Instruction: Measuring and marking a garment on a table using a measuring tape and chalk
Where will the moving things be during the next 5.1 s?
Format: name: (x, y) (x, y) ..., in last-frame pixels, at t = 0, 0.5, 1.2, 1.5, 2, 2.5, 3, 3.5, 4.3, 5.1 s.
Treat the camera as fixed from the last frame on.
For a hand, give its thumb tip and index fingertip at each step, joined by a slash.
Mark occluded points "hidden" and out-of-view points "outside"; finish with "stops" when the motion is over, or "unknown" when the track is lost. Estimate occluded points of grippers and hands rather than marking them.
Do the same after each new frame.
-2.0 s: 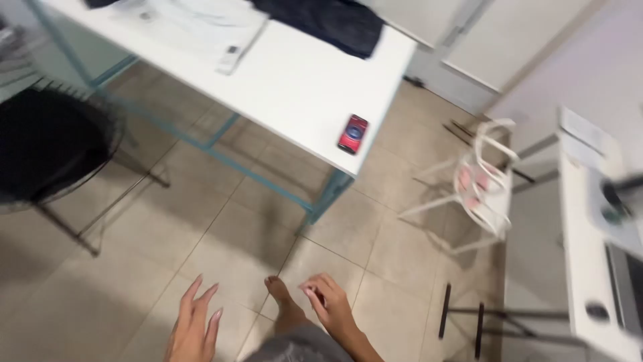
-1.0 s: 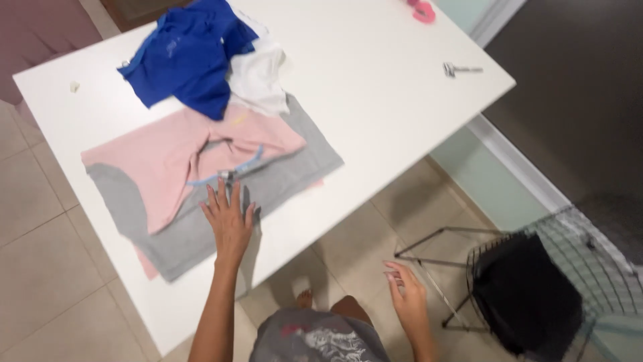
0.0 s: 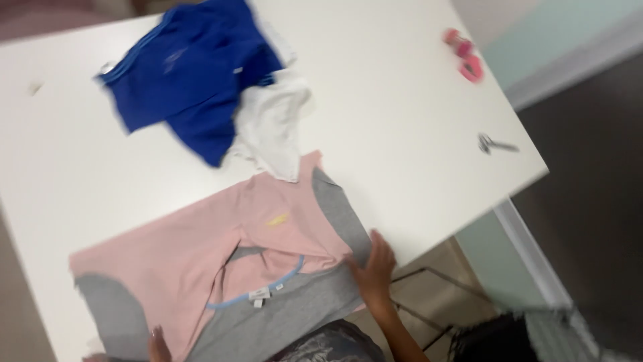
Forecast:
pink and grey garment pieces: (231, 277) (380, 308) outside outside stops
blue sleeve pieces with striped cuff: (179, 78) (179, 78) (179, 78) (179, 78) (179, 78) (205, 107) (282, 182) (315, 184) (394, 225) outside
blue and white polo shirt: (266, 101) (266, 101) (266, 101) (266, 101) (266, 101) (286, 100) (358, 153) stops
left hand: (156, 319)/(101, 337) (341, 312)/(312, 289) outside (613, 292)/(623, 272) (368, 239)/(366, 225) (315, 176)/(314, 152) (290, 193)/(281, 179) (295, 222)/(292, 203) (412, 212)/(432, 173) outside
right hand: (340, 256)/(366, 231) (433, 346)/(432, 342) outside outside (513, 269)/(516, 262) (387, 192)/(381, 176) (324, 197)/(334, 209) (375, 192)/(378, 199) (455, 213)/(446, 211) outside

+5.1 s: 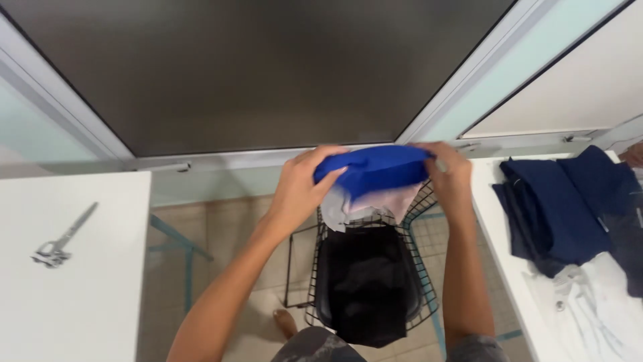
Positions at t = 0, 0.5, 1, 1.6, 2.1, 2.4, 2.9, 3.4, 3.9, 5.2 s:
left hand: (345, 171)/(348, 149) (302, 280)/(306, 262) outside outside outside outside outside outside outside outside
right hand: (418, 155)/(412, 145) (367, 223)/(366, 219) outside outside outside outside outside outside outside outside

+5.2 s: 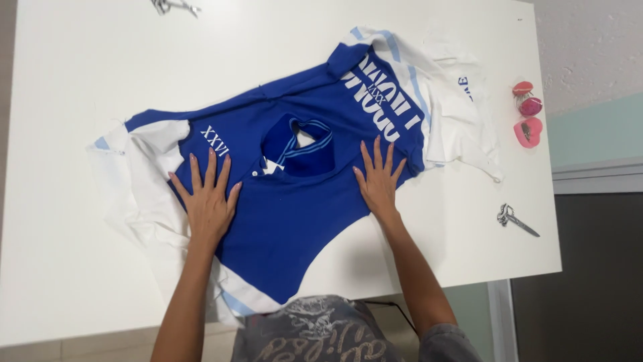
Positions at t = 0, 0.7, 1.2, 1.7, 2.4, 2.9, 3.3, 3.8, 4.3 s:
blue and white polo shirt: (296, 176) (328, 145) (350, 142) (342, 156) (463, 34) (439, 36) (363, 110) (335, 149) (341, 142)
left hand: (241, 182)/(231, 156) (311, 220)/(289, 188) (307, 190)/(299, 164) (281, 137)/(274, 143) outside unknown
right hand: (353, 166)/(361, 141) (339, 160)/(350, 129) (373, 237)/(381, 215) (401, 158)/(409, 158) outside outside outside/(634, 77) (463, 189)/(460, 185) (453, 236)/(449, 229)

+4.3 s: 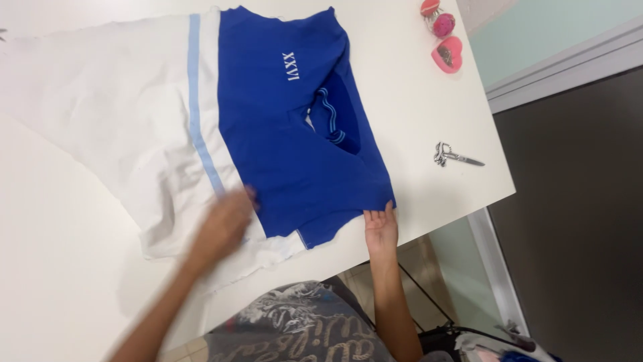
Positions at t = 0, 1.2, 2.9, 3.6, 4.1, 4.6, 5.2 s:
blue and white polo shirt: (236, 141) (233, 154) (111, 113) (181, 173) (175, 181) (174, 176) (182, 167)
left hand: (259, 230)/(264, 205) (233, 224)/(235, 211) outside (179, 274)/(178, 271) (227, 244)/(231, 240) (226, 248)/(210, 223) (193, 265)/(197, 259)
right hand: (390, 198)/(386, 192) (398, 188)/(393, 183) (333, 114)/(352, 77) (304, 203)/(302, 223) (279, 210)/(264, 199) (269, 227)/(265, 196) (200, 264)/(197, 255)

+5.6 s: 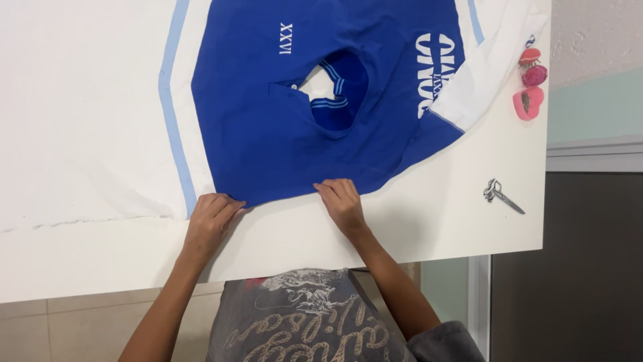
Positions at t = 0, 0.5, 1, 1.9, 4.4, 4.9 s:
left hand: (243, 208)/(243, 207) (262, 210)/(259, 205) (312, 181)/(308, 148) outside unknown
right hand: (317, 187)/(316, 187) (315, 202)/(318, 200) (343, 183)/(340, 163) (36, 248)/(16, 211) unknown

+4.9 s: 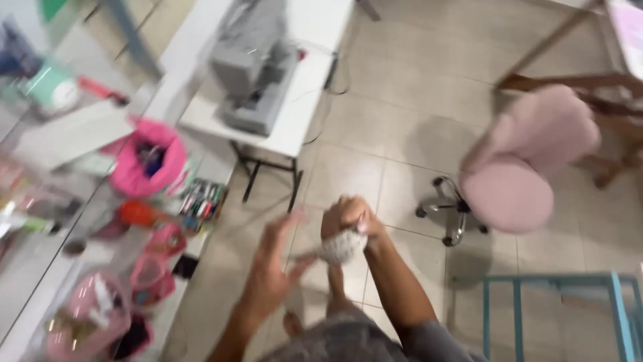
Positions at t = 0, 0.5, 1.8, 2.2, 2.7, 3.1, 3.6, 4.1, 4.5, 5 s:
yellow measuring tape: (344, 244) outside (391, 278) (367, 247) (361, 305) outside outside (332, 297) (295, 295) (278, 271)
left hand: (313, 261)/(301, 224) outside (298, 259)/(298, 264) (338, 250)/(338, 249) (361, 295)/(362, 294) outside outside (283, 272)/(286, 271) (191, 222)/(194, 223) (156, 222)/(158, 218)
right hand: (358, 230)/(360, 234) outside (394, 260)/(386, 278) (371, 247)/(363, 259) (371, 313)/(365, 310) outside outside (326, 307)/(322, 310) (295, 291)/(294, 300) (276, 271)/(277, 282)

